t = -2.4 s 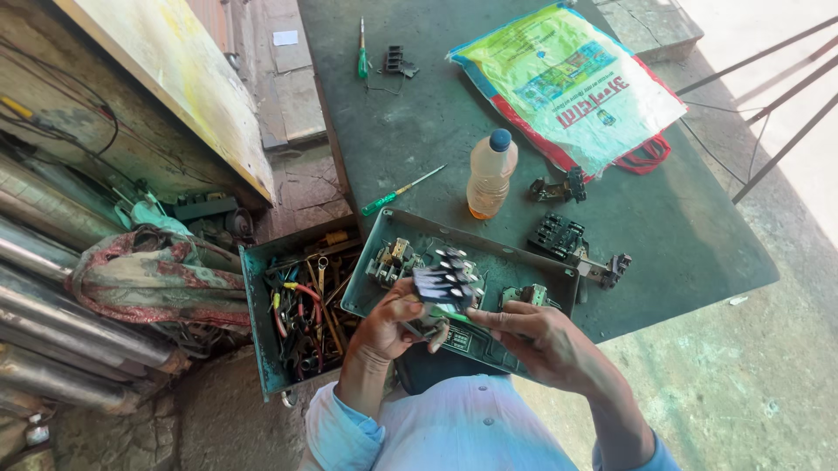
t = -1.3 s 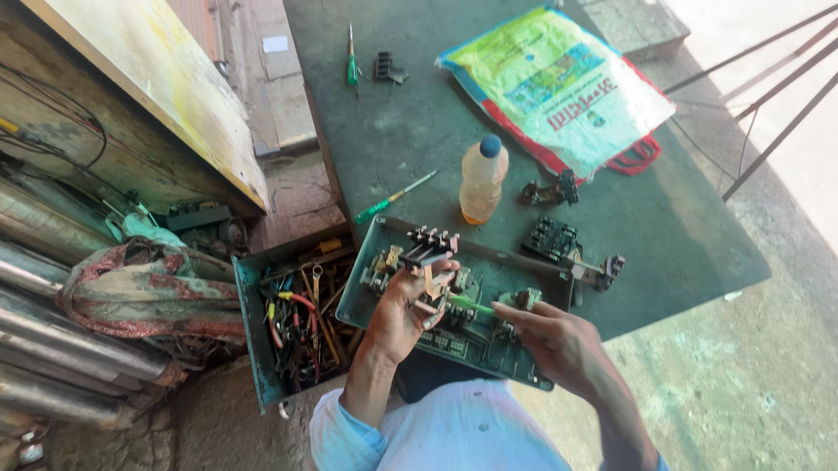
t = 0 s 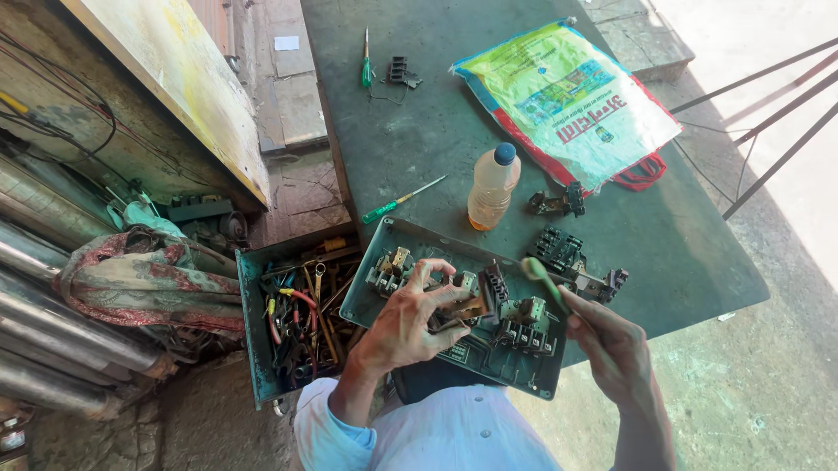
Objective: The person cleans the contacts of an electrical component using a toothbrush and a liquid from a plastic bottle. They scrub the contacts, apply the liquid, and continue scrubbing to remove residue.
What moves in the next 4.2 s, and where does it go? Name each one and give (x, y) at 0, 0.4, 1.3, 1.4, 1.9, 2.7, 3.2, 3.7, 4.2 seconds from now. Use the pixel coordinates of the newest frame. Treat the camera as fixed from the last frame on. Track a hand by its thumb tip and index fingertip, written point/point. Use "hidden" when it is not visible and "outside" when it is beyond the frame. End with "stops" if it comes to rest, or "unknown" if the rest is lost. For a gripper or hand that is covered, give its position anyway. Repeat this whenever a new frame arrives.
green toothbrush: (550, 287) (501, 307) (463, 292) (503, 285) (482, 292) (517, 296) (508, 282) (481, 295) (515, 307)
black contact carrier with metal contacts and bracket: (474, 301) (470, 290) (467, 280) (474, 292) (457, 278) (435, 260) (455, 277) (457, 292) (447, 306)
left hand: (464, 335)/(468, 297) (470, 318)/(454, 248) (464, 311)/(434, 237) (467, 318)/(442, 241) (454, 297)/(443, 251) (435, 282)/(416, 262) (467, 299)/(443, 276) (458, 315)/(444, 291) (443, 329)/(431, 305)
right hand: (577, 327)/(570, 293) (528, 338)/(512, 302) (505, 330)/(490, 294) (516, 319)/(504, 283) (514, 346)/(507, 302) (533, 335)/(517, 299) (533, 331)/(526, 292) (524, 348)/(508, 300) (530, 341)/(515, 301)

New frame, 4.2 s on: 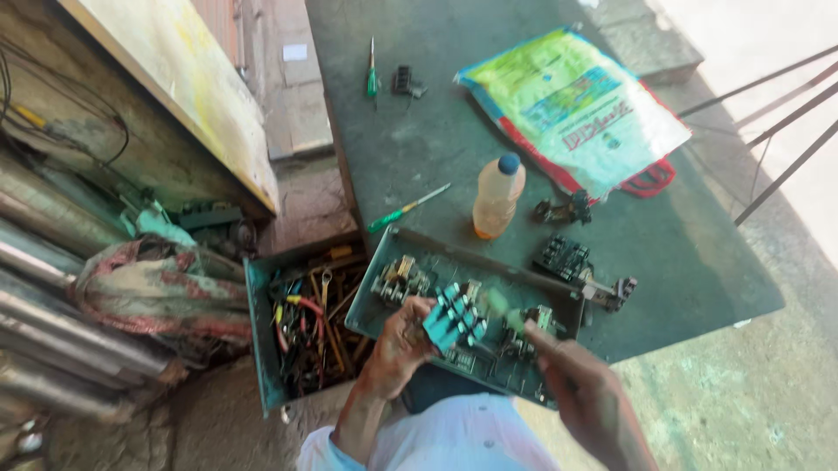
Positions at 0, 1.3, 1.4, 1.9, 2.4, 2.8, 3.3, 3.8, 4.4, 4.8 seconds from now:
green toothbrush: (516, 321) (512, 318) (482, 308) (484, 327) (482, 332) (465, 336) (489, 340) (459, 318) (448, 314) (458, 317)
black contact carrier with metal contacts and bracket: (449, 321) (444, 319) (447, 320) (437, 316) (436, 305) (441, 294) (447, 302) (443, 292) (438, 285) (436, 285)
left hand: (445, 344)/(433, 320) (453, 327)/(438, 298) (455, 333)/(440, 299) (451, 331)/(432, 300) (442, 332)/(439, 296) (442, 323)/(438, 283) (425, 313)/(428, 283) (422, 300)/(433, 282) (413, 300)/(420, 275) (414, 281)/(426, 285)
right hand: (532, 355)/(515, 315) (533, 357)/(519, 314) (517, 359)/(504, 319) (519, 362)/(499, 321) (508, 362)/(476, 319) (510, 372)/(481, 336) (518, 364)/(486, 325) (492, 359)/(473, 323) (489, 358)/(464, 318) (496, 351)/(472, 312)

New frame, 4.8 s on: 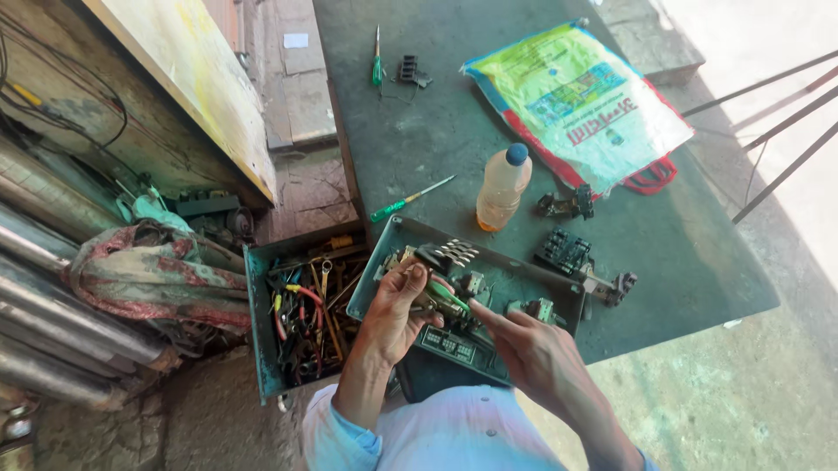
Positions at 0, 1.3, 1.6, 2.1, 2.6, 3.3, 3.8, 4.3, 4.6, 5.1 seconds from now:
green toothbrush: (461, 305) (467, 291) (468, 296) (507, 309) (477, 293) (482, 286) (459, 312) (469, 325) (467, 334) (512, 300)
black contact carrier with metal contacts and bracket: (440, 272) (466, 275) (463, 278) (451, 281) (460, 282) (464, 287) (467, 285) (463, 286) (468, 289) (455, 287)
left hand: (418, 267)/(430, 272) (469, 298)/(451, 264) (469, 301)/(448, 276) (462, 293)/(433, 280) (472, 302)/(441, 292) (477, 302)/(440, 296) (475, 304)/(451, 286) (472, 302)/(453, 266) (472, 313)/(460, 273) (465, 299)/(446, 273)
right hand: (497, 340)/(475, 301) (507, 344)/(492, 296) (514, 364)/(490, 303) (529, 363)/(511, 305) (512, 360)/(497, 307) (512, 350)/(498, 298) (503, 362)/(475, 312) (504, 361)/(483, 321) (510, 371)/(480, 320) (531, 345)/(514, 298)

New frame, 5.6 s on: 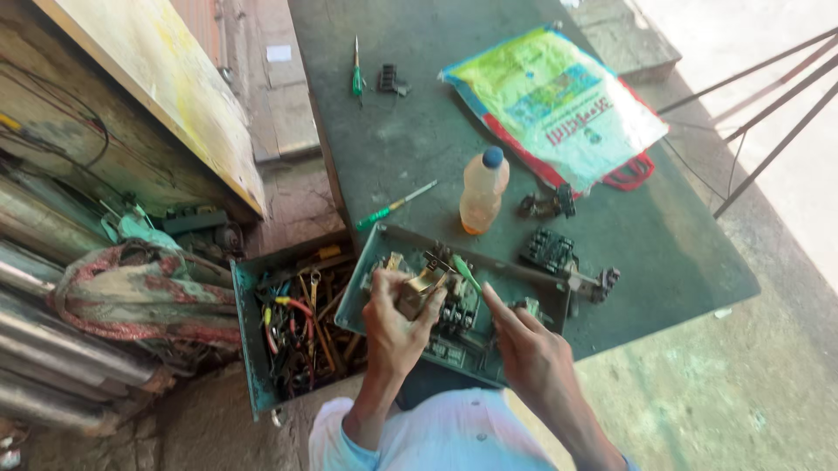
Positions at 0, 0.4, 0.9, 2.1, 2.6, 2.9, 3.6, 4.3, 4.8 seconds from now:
green toothbrush: (477, 287) (468, 312) (505, 307) (459, 285) (468, 307) (460, 299) (457, 288) (470, 283) (470, 303)
black contact carrier with metal contacts and bracket: (429, 276) (437, 278) (431, 272) (435, 304) (428, 303) (424, 292) (439, 289) stops
left hand: (440, 291)/(410, 282) (430, 283)/(416, 279) (423, 284)/(414, 267) (441, 323)/(419, 295) (438, 317)/(415, 294) (433, 309)/(410, 294) (451, 303)/(428, 286) (446, 302)/(435, 270) (442, 301)/(432, 270)
right hand: (506, 336)/(494, 291) (505, 352)/(482, 311) (518, 339)/(510, 302) (499, 354)/(484, 301) (498, 354)/(483, 299) (497, 361)/(481, 306) (495, 357)/(480, 302) (501, 350)/(490, 298) (504, 359)/(479, 297)

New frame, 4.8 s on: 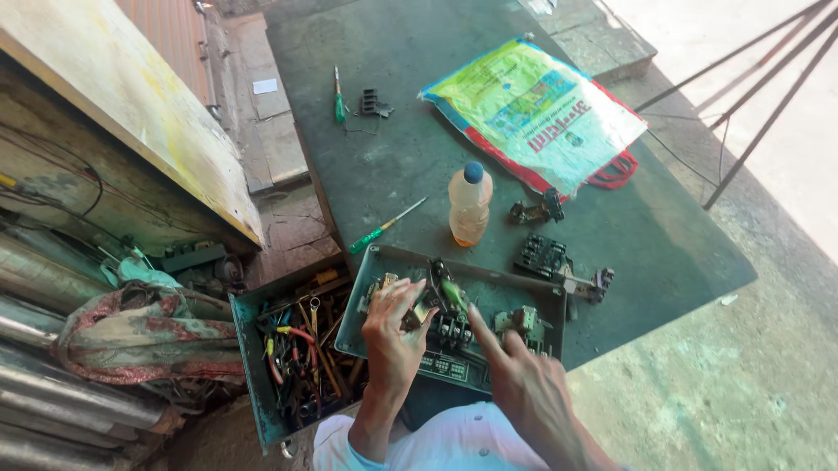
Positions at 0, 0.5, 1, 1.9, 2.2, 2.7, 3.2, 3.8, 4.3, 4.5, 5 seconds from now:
green toothbrush: (463, 307) (479, 307) (445, 302) (467, 329) (461, 328) (449, 326) (464, 313) (463, 279) (466, 281) (485, 295) (503, 292)
black contact carrier with metal contacts and bracket: (431, 294) (436, 294) (433, 280) (433, 294) (433, 295) (441, 292) (422, 279) (441, 274) (448, 279) (448, 282) (433, 302)
left hand: (435, 308)/(422, 278) (439, 312)/(428, 282) (434, 301)/(418, 275) (404, 296)/(417, 278) (403, 296)/(419, 278) (410, 294)/(426, 279) (395, 273)/(415, 275) (416, 280)/(433, 275) (425, 285)/(440, 278) (422, 286)/(438, 282) (410, 303)/(429, 294)
right hand: (503, 360)/(471, 300) (498, 359)/(484, 304) (497, 367)/(472, 312) (499, 360)/(466, 316) (499, 362)/(465, 316) (491, 356)/(463, 321) (510, 349)/(476, 304) (530, 333)/(481, 284) (529, 328)/(480, 282) (524, 322)/(489, 284) (535, 324)/(516, 296)

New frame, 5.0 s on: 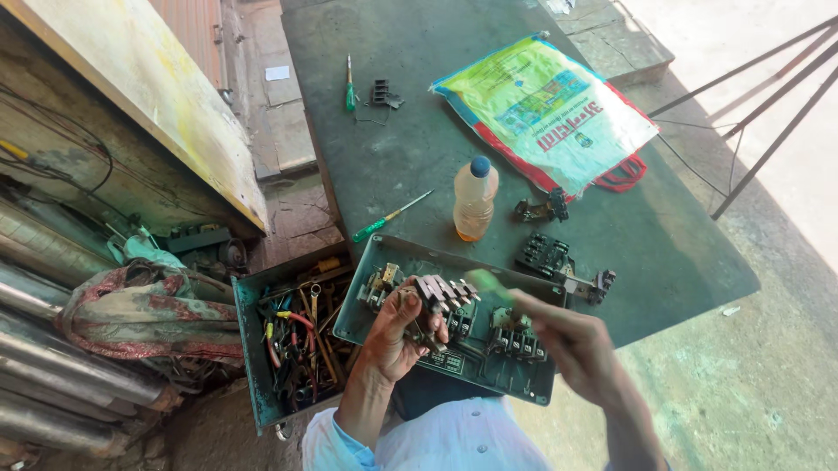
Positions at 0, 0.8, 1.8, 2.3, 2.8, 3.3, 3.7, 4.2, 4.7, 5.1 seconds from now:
green toothbrush: (504, 293) (526, 306) (612, 286) (615, 275) (561, 274) (476, 323) (477, 329) (460, 322) (445, 310) (452, 317)
black contact carrier with metal contacts and bracket: (435, 301) (466, 314) (567, 256) (582, 251) (570, 249) stops
left hand: (412, 300)/(431, 292) (471, 341)/(460, 305) (569, 266)/(567, 240) (580, 277)/(588, 239) (482, 292)/(480, 253) (354, 322)/(343, 300) (344, 299)/(334, 282) (370, 261)/(361, 248) (367, 255)/(362, 243) (374, 250)/(369, 247)
right hand: (536, 325)/(517, 297) (548, 339)/(539, 305) (623, 318)/(618, 290) (625, 308)/(623, 284) (576, 304)/(569, 278) (487, 350)/(485, 319) (484, 357)/(487, 331) (473, 353)/(471, 325) (455, 335)/(458, 313) (449, 350)/(460, 331)

